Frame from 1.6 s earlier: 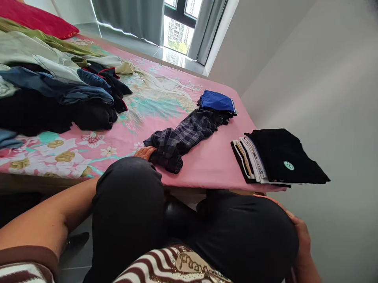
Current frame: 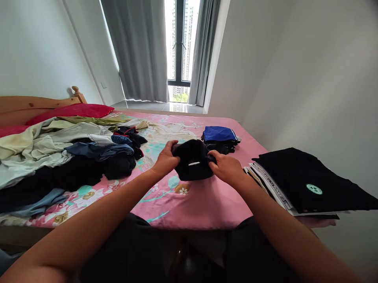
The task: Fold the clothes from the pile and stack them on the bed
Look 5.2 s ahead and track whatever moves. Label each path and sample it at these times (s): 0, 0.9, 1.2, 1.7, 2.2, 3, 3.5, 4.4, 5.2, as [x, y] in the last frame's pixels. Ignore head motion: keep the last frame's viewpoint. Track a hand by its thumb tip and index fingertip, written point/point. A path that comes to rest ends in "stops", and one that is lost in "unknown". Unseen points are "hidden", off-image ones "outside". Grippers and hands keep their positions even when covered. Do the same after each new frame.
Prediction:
dark plaid pants: [194, 160] [197, 170] [198, 172] [199, 163] [209, 146] [209, 124] [194, 132] [205, 177] [191, 26]
left hand: [179, 158]/[177, 142] [178, 167]/[182, 162] [174, 169]/[182, 162] [171, 156]/[179, 149] [188, 141]/[190, 135] [184, 94]/[185, 93] unknown
right hand: [213, 162]/[211, 155] [219, 163]/[212, 154] [222, 164]/[215, 156] [228, 151]/[222, 144] [238, 116]/[231, 113] [244, 84]/[239, 84] [297, 16]/[278, 27] [229, 133]/[224, 133] outside

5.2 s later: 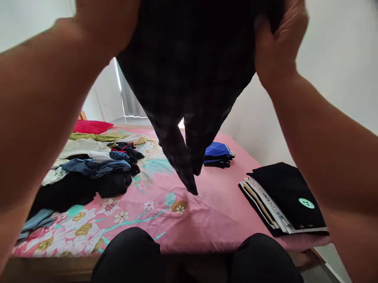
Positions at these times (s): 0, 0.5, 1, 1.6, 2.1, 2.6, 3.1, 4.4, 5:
dark plaid pants: [188, 75] [179, 201] [179, 203] [171, 206] [171, 208] [171, 219] [172, 225] [176, 218] [173, 221]
left hand: [124, 2]/[145, 18] [142, 229]/[156, 230] [154, 239]/[179, 234] [147, 233]/[164, 228] [140, 230]/[154, 230] [148, 233]/[168, 231] [174, 192]/[179, 206] [144, 217]/[149, 227] [145, 219]/[150, 227]
right hand: [256, 30]/[255, 28] [218, 227]/[205, 228] [220, 227]/[201, 220] [200, 236]/[189, 226] [194, 254]/[175, 237] [191, 271]/outside [190, 243]/[185, 228] [187, 221]/[187, 213] [186, 223]/[186, 217]

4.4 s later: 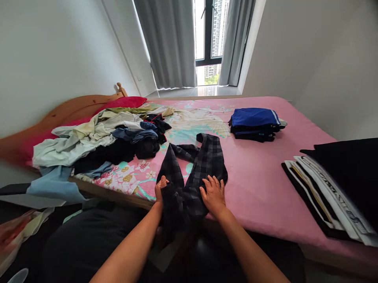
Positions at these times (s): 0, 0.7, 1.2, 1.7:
dark plaid pants: [192, 182] [188, 184] [179, 187] [178, 185]
left hand: [163, 176]/[168, 184] [164, 178]/[169, 184] [161, 184]/[165, 192] [189, 216]/[187, 216]
right hand: [202, 187]/[203, 180] [201, 189]/[203, 183] [163, 227]/[181, 193] [184, 237]/[187, 214]

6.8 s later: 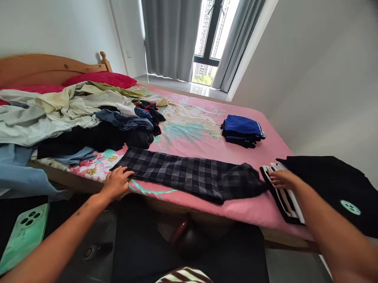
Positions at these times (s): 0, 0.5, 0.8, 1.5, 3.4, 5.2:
dark plaid pants: [189, 175] [202, 175] [202, 175] [202, 175] [190, 168] [197, 166]
left hand: [127, 180]/[133, 173] [185, 181]/[188, 174] [152, 166]/[145, 157] [117, 170]/[115, 172] [127, 161]/[127, 155] [132, 160]/[133, 157]
right hand: [272, 164]/[272, 170] [242, 183]/[242, 178] [243, 185]/[243, 179] [243, 186]/[243, 180] [259, 176]/[263, 179] unknown

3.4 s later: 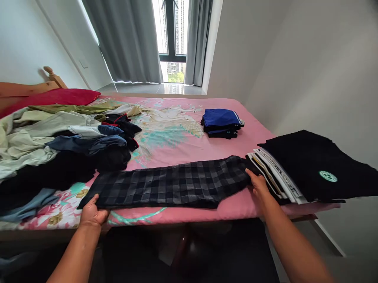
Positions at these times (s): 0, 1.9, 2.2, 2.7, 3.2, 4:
dark plaid pants: [174, 185] [182, 180] [185, 182] [144, 202] [171, 195] [183, 182]
left hand: [100, 195]/[100, 187] [105, 194]/[106, 189] [104, 196]/[106, 189] [98, 206]/[103, 200] [95, 205]/[98, 199] [100, 202]/[102, 192]

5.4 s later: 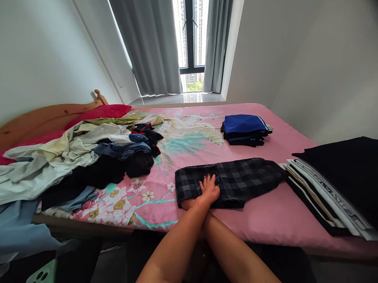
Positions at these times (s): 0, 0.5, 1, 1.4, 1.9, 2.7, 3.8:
dark plaid pants: [230, 182] [232, 182] [227, 183] [225, 181] [225, 181] [231, 178] [204, 186]
left hand: [219, 185]/[217, 174] [233, 188]/[225, 180] [184, 178]/[186, 172] [186, 182]/[186, 173] [208, 185]/[204, 171] [232, 183]/[223, 171] [226, 227]/[225, 212]

